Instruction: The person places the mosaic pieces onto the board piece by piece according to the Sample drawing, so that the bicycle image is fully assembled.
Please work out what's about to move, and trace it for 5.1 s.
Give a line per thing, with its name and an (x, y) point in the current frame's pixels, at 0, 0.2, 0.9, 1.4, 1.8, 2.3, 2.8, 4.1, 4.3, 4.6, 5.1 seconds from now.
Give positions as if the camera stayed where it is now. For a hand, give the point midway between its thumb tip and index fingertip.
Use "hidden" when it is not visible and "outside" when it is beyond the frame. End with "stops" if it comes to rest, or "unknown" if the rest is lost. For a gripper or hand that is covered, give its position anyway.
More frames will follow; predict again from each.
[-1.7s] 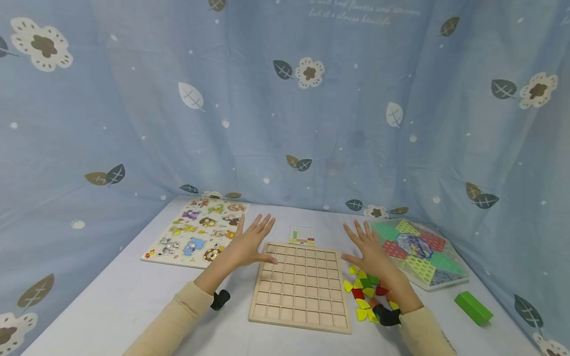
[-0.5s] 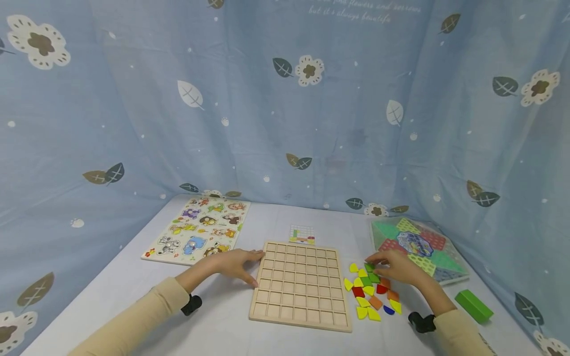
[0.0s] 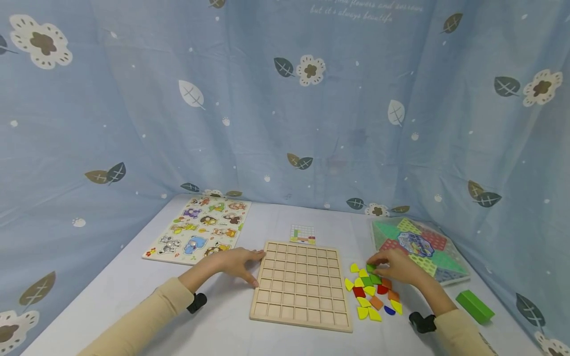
green square mosaic piece: (371, 267) (367, 267) (324, 256) (296, 256) (284, 260) (278, 264) stops
right hand: (369, 272) (365, 270) (322, 260) (292, 260) (280, 263) (275, 267) (275, 267) (333, 274) (347, 275) (368, 280) (372, 282)

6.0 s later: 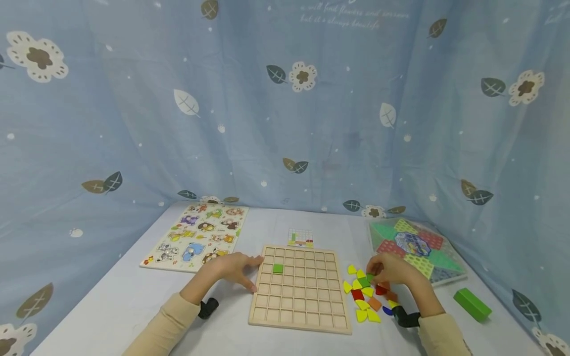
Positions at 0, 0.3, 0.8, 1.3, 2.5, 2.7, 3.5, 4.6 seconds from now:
green square mosaic piece: (372, 278) (372, 279) (371, 274) (351, 264) (290, 261) (282, 263) (276, 274) (276, 278)
right hand: (369, 283) (369, 284) (369, 280) (349, 269) (287, 267) (278, 270) (272, 279) (271, 282)

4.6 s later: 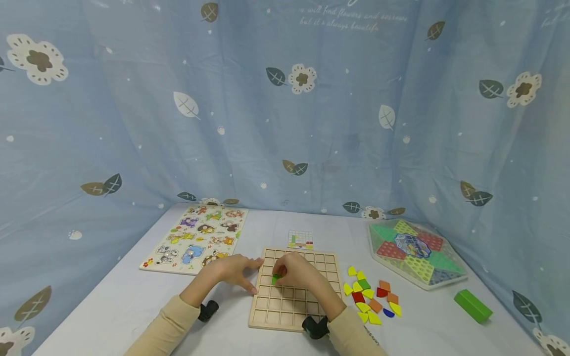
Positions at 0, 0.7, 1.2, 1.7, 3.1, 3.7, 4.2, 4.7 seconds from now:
yellow quarter-circle mosaic piece: (352, 271) (352, 271) hidden hidden (346, 264) (311, 267) (293, 269) (288, 269)
right hand: (272, 284) (281, 277) (317, 270) (342, 272) (343, 269) (308, 273) (290, 274) (285, 274)

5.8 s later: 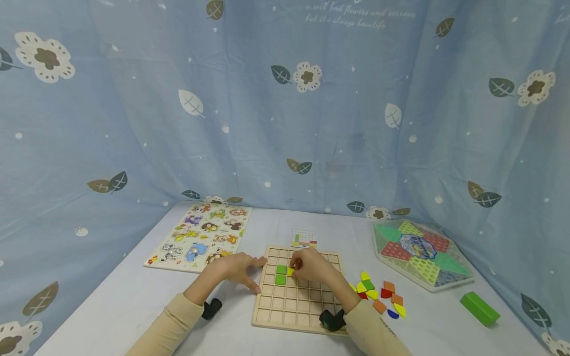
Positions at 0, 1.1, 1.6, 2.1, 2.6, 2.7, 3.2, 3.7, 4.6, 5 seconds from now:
green square mosaic piece: (368, 285) (368, 285) (368, 285) (368, 285) (368, 283) (369, 285) (370, 287) (369, 286) (350, 271) (330, 273)
right hand: (289, 275) (309, 278) (338, 287) (367, 290) (368, 289) (368, 289) (370, 289) (369, 291) (349, 276) (328, 278)

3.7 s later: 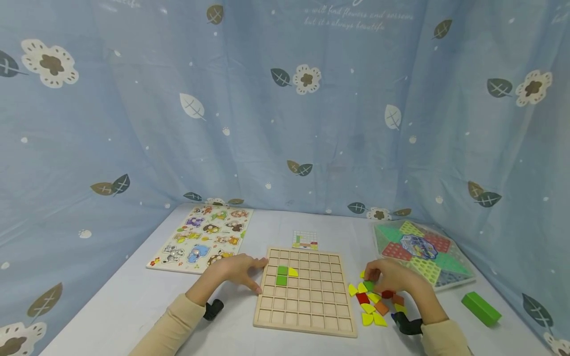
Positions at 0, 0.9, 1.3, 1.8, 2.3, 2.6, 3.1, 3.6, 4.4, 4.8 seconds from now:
green square mosaic piece: (370, 286) (351, 271) (331, 273) (306, 275) (284, 275) (280, 281) (280, 290) stops
right hand: (370, 291) (350, 277) (329, 278) (304, 280) (281, 280) (276, 286) (277, 294) (277, 296) (286, 283) (312, 264)

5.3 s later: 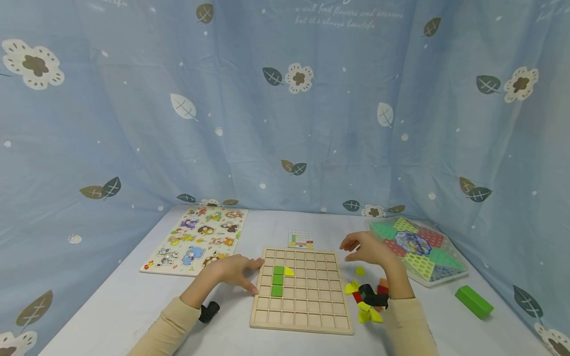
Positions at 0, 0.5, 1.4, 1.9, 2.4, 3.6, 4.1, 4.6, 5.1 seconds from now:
yellow quarter-circle mosaic piece: (360, 271) (358, 271) (359, 273) (358, 273) (357, 274) (312, 277) (296, 282) (271, 289) (263, 301)
right hand: (342, 257) (357, 273) (357, 280) (356, 278) (357, 278) (314, 280) (297, 287) (271, 294) (263, 306)

